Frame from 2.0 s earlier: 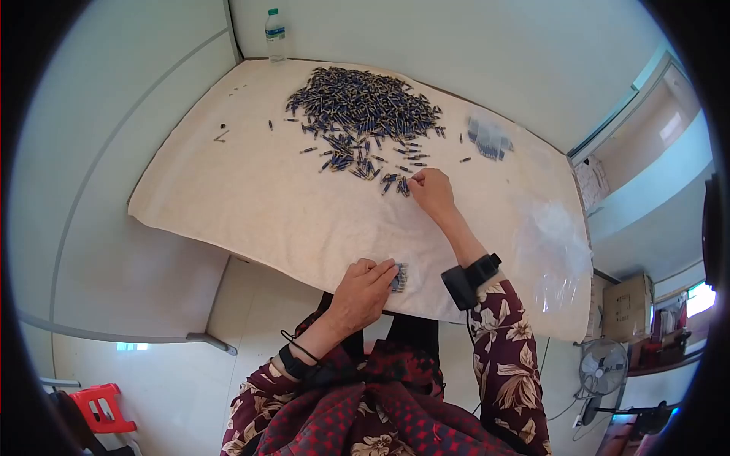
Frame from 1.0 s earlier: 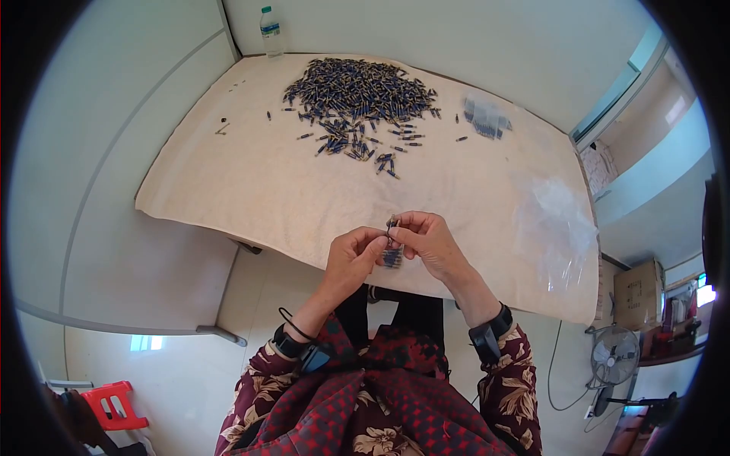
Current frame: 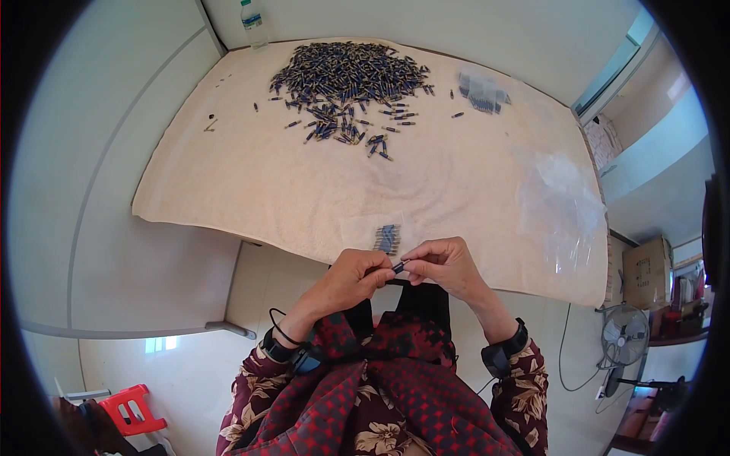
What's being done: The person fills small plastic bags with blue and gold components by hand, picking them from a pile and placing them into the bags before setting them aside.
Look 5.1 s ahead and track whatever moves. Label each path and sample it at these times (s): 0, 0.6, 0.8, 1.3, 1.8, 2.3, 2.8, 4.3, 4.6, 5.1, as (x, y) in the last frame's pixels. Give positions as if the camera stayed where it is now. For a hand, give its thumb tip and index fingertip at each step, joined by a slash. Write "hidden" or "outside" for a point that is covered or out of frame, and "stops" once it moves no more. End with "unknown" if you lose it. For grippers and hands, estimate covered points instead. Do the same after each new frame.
small clear plastic bag: (386, 237) (393, 238) (392, 237) (393, 237) (393, 235) (390, 235) (388, 234) (389, 235) (393, 229) (391, 221)
pair of blue and gold components: (398, 268) (423, 224) (414, 223) (407, 216) (397, 221) (390, 221) hidden hidden hidden hidden
left hand: (390, 274)/(388, 278) (381, 241)/(385, 233) (381, 247)/(385, 238) (380, 246)/(387, 237) (377, 249)/(384, 239) (374, 250)/(379, 240) (364, 234)/(377, 215) (384, 211)/(394, 196) (381, 212)/(393, 199) (367, 211)/(377, 208)
right hand: (409, 263)/(403, 258) (431, 221)/(428, 222) (422, 221)/(419, 222) (414, 216)/(414, 216) (407, 223)/(405, 222) (404, 224)/(401, 219) (405, 224)/(403, 217) (414, 242)/(419, 235) (414, 224)/(417, 219) (409, 210)/(408, 207)

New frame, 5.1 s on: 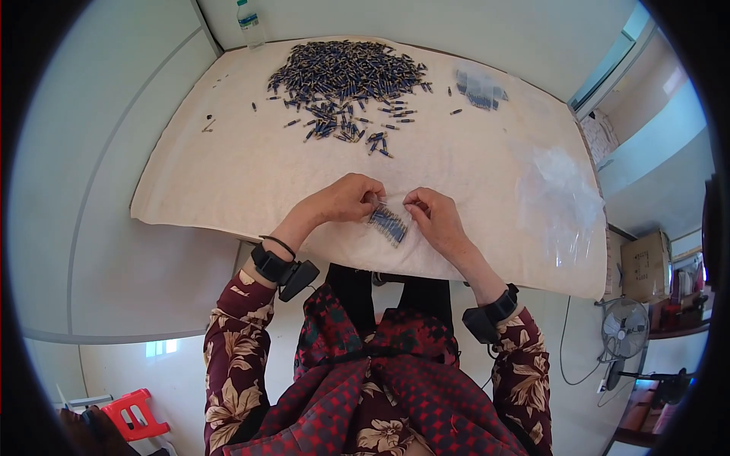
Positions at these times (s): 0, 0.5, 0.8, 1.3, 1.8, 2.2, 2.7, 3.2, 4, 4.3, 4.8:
left hand: (369, 209)/(379, 205) (374, 222)/(367, 218) (376, 229)/(375, 221) (383, 230)/(394, 224) (385, 229)/(391, 222) (379, 237)/(373, 225) (387, 239)/(384, 216) (381, 232)/(382, 219) (395, 251)/(391, 236) (392, 250)/(393, 240) (391, 239)/(396, 237)
right hand: (411, 207)/(410, 203) (406, 211)/(407, 206) (406, 205)/(406, 203) (407, 204)/(406, 201) (408, 204)/(409, 201) (411, 201)/(411, 198) (413, 202)/(411, 198) (412, 205)/(410, 201) (418, 209)/(415, 206) (425, 210)/(423, 205) (397, 227)/(380, 214)

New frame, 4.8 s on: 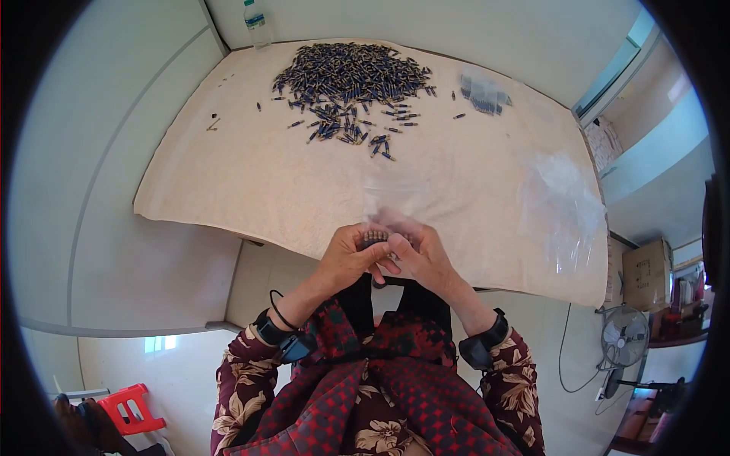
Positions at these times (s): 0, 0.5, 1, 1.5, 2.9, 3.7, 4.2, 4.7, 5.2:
small clear plastic bag: (389, 214) (395, 213) (402, 220) (408, 240) (509, 108) (511, 105) (505, 100) stops
left hand: (391, 242)/(395, 240) (401, 247)/(406, 244) (404, 248)/(412, 242) (406, 260)/(411, 254) (362, 239)/(365, 233) stops
right hand: (396, 230)/(380, 217) (398, 231)/(377, 226) (430, 202)/(413, 195) (429, 208)/(411, 209) (510, 83)/(505, 91) (510, 86)/(509, 90) (502, 84)/(503, 85) (519, 107)/(516, 105) (572, 224)/(577, 212)

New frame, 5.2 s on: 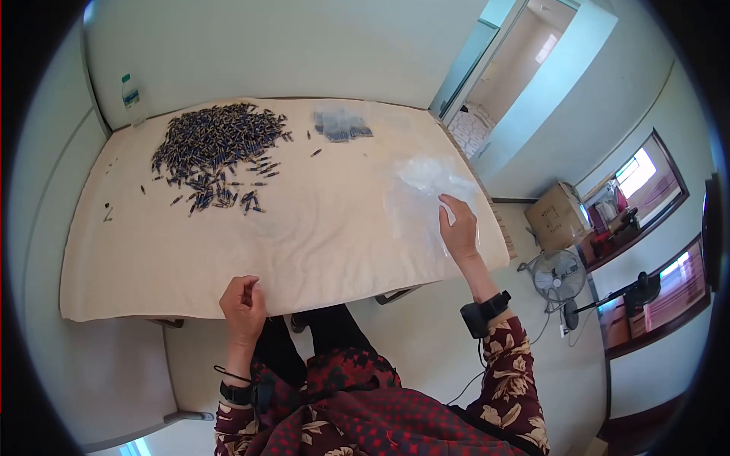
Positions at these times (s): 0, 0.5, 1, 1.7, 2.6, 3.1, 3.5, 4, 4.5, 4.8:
small clear plastic bag: hidden hidden (452, 237) (445, 216) (262, 295) (266, 256) (282, 266) (292, 274) (258, 276) (260, 288)
left hand: (253, 285)/(255, 282) (253, 283)/(255, 281) (249, 285)/(252, 282) (251, 282)/(252, 277) (256, 283)/(254, 286) (258, 263)/(251, 262) (272, 266)/(269, 258) (283, 250)/(285, 245) (236, 267)/(245, 263) (227, 276)/(244, 282)
right hand: (440, 210)/(441, 198) (454, 235)/(474, 214) (453, 242)/(470, 220) (460, 204)/(456, 204) (288, 273)/(284, 277) (293, 269)/(282, 249) (302, 277)/(288, 275) (292, 295)/(289, 284) (292, 249)/(270, 254) (283, 267)/(261, 262)

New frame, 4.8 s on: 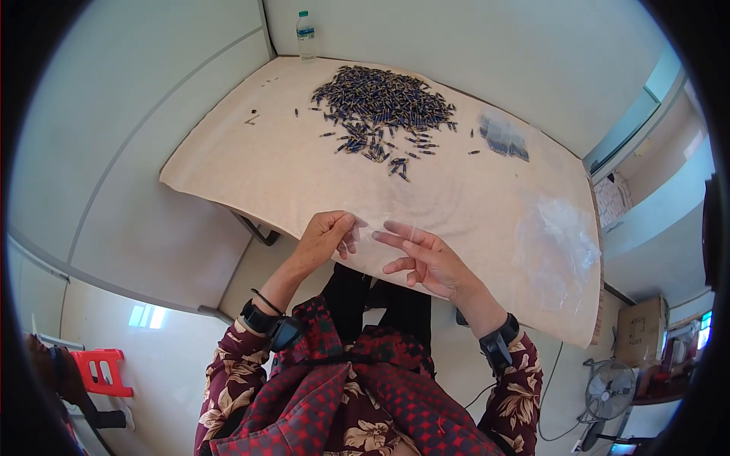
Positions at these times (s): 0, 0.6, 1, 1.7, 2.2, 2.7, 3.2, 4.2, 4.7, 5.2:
small clear plastic bag: (378, 242) (369, 237) (366, 236) stops
pair of blue and gold components: hidden hidden hidden (398, 166) (398, 165) (405, 156) (397, 164) (347, 187) (346, 194) (352, 186)
left hand: (353, 216)/(364, 230) (343, 213)/(353, 226) (341, 220)/(343, 208) (345, 189)/(348, 186) (351, 197)/(353, 196) (351, 197)/(354, 196) (351, 198)/(353, 197) (346, 192)/(350, 192) stops
right hand: (410, 234)/(389, 221) (398, 250)/(391, 231) (399, 246)/(395, 233) (429, 207)/(424, 200) (405, 177)/(405, 171) (410, 168)/(413, 162) (404, 169)/(405, 164) (358, 191)/(358, 186) (355, 198)/(356, 199) (363, 188)/(360, 183)

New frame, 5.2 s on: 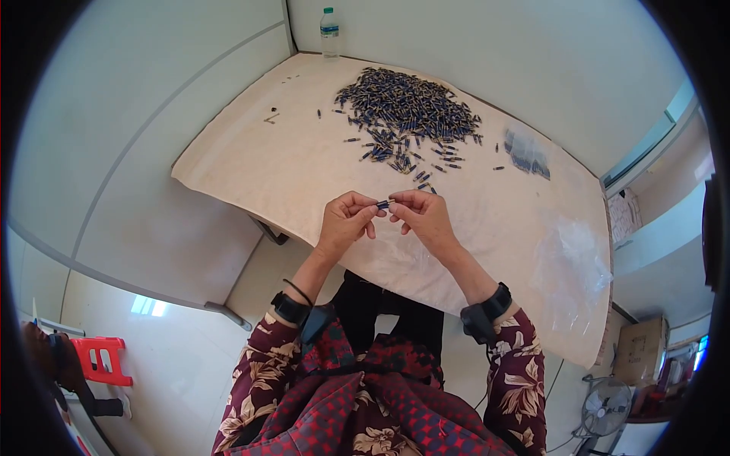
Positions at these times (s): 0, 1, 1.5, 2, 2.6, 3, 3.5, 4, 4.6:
small clear plastic bag: (386, 247) (401, 253) (400, 252) (398, 258) (405, 258) (406, 262) stops
pair of blue and gold components: (384, 204) (446, 259) (430, 262) (421, 268) (417, 264) (415, 262) (409, 278) stops
left hand: (374, 210)/(375, 207) (373, 268)/(375, 252) (374, 268)/(378, 253) unknown
right hand: (393, 204)/(389, 198) (449, 260)/(448, 256) (435, 263)/(434, 259) (425, 272)/(425, 266) (422, 270)/(422, 265) (422, 268)/(420, 264) (419, 278)/(416, 275) (422, 280)/(421, 277) (436, 247)/(433, 244)

